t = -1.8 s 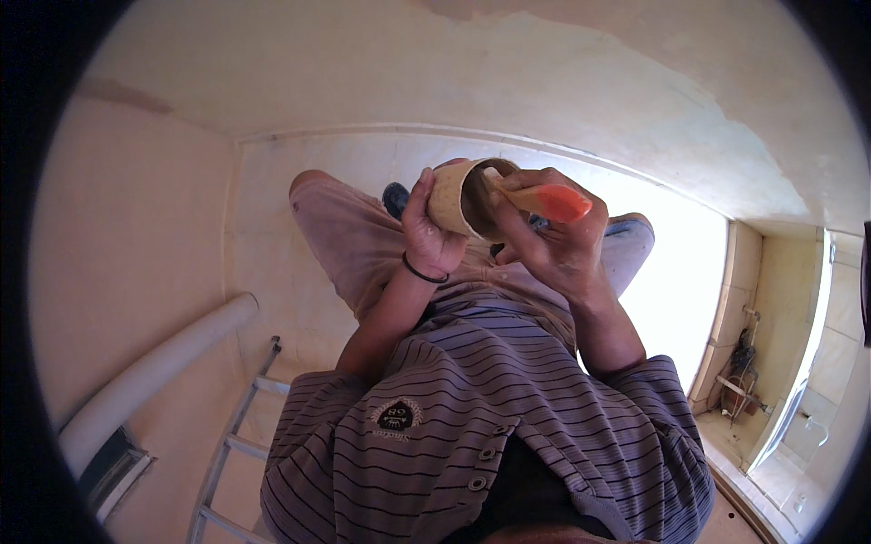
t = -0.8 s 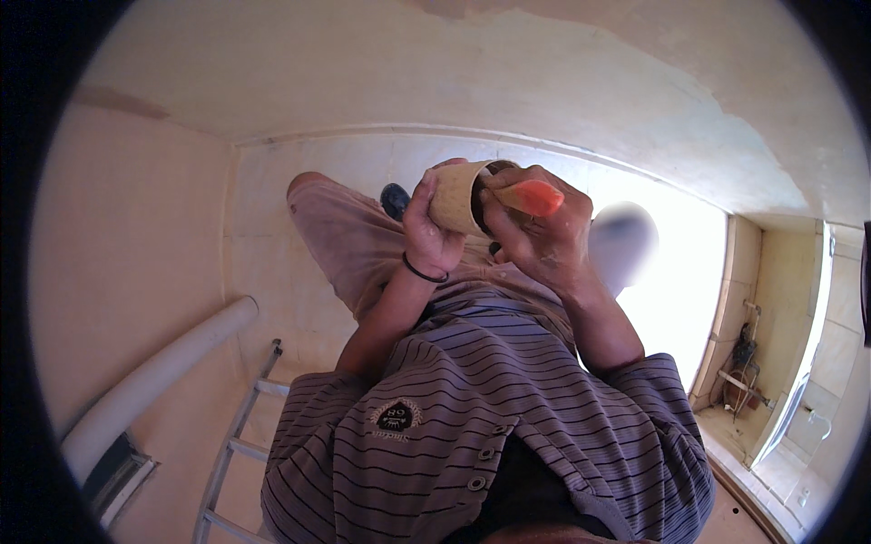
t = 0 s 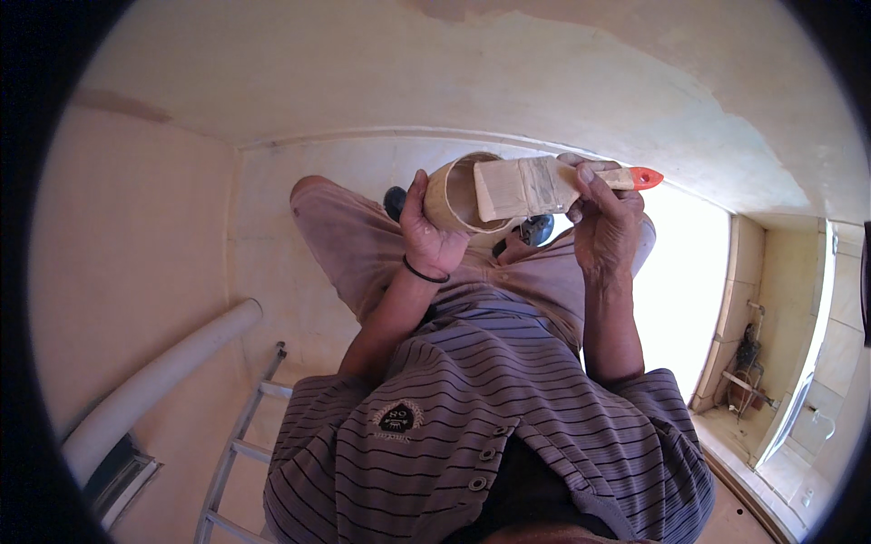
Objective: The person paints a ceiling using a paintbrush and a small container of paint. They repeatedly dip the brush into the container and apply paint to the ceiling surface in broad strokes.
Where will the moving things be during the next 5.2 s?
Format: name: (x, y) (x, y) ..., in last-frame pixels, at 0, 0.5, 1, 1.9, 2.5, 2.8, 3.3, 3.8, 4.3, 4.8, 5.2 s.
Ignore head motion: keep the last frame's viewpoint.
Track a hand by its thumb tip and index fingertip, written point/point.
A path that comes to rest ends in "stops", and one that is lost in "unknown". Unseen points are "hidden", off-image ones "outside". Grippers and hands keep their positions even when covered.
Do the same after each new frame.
paintbrush with orange-tipped handle: (565, 184) (563, 174) (620, 120) hidden hidden hidden hidden hidden hidden hidden hidden
small beige paint cup: (468, 194) (467, 187) (411, 211) (280, 231) (275, 233) (276, 231) (276, 233) (276, 231) (278, 233) (284, 228) (281, 235)
left hand: (412, 174)/(460, 159) (410, 169)/(459, 152) (392, 201)/(437, 175) (269, 239)/(281, 204) (267, 241)/(278, 207) (269, 237)/(281, 204) (269, 241)/(279, 207) (269, 239)/(280, 206) (269, 241)/(280, 205) stops
right hand: (586, 170)/(584, 167) (613, 162)/(582, 170) (647, 128)/(641, 122) unknown

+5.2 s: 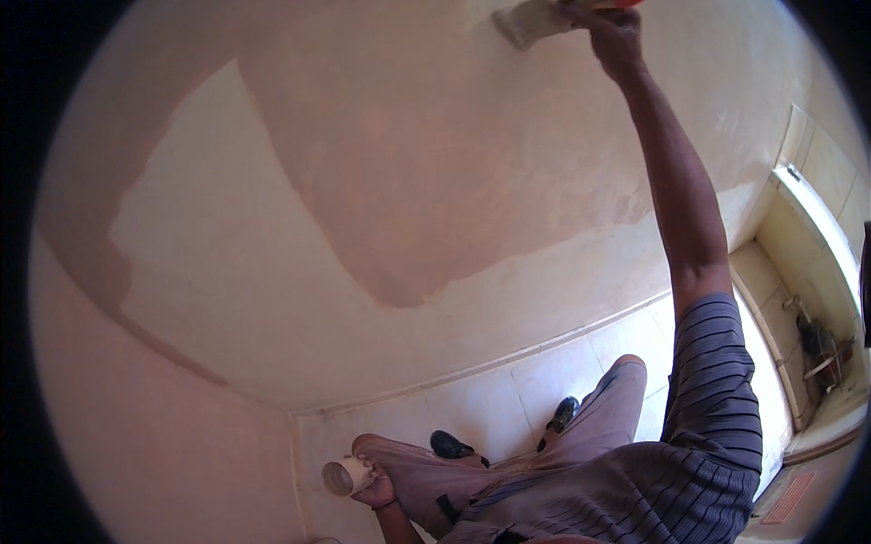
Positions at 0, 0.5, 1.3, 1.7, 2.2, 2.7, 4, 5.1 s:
paintbrush with orange-tipped handle: (569, 12) (480, 102) (522, 2) (502, 32) outside (498, 56) (443, 97) (398, 63)
right hand: (567, 4)/outside (489, 94)/(476, 90) (507, 9)/(506, 5) (508, 32)/(495, 24) outside (492, 63)/(488, 56) (444, 112)/(433, 105) (400, 74)/(390, 68)

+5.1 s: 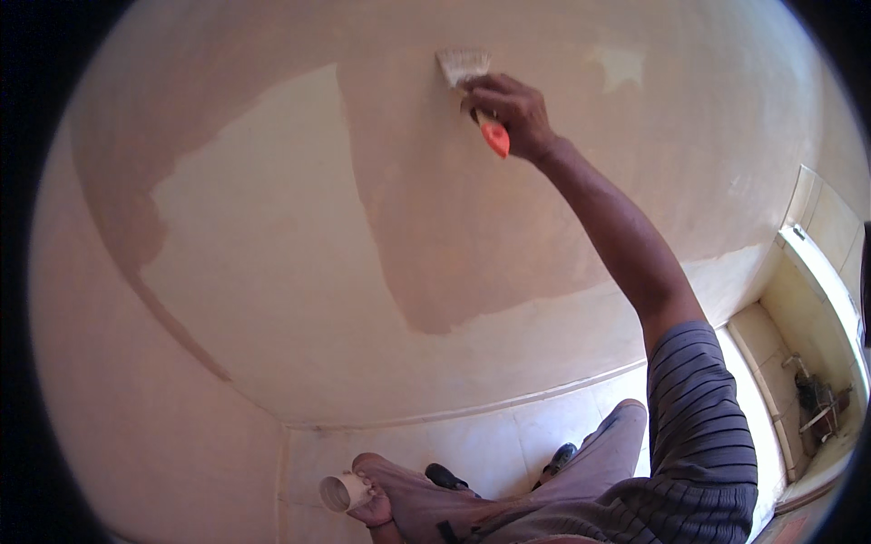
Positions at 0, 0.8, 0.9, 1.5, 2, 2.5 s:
paintbrush with orange-tipped handle: (476, 105) (495, 98) (489, 86) (444, 202) (474, 285) (513, 144)
right hand: (476, 114)/(469, 107) (462, 103)/(479, 82) (458, 86)/(475, 67) (429, 203)/(446, 200) (461, 292)/(463, 276) (489, 146)/(490, 114)

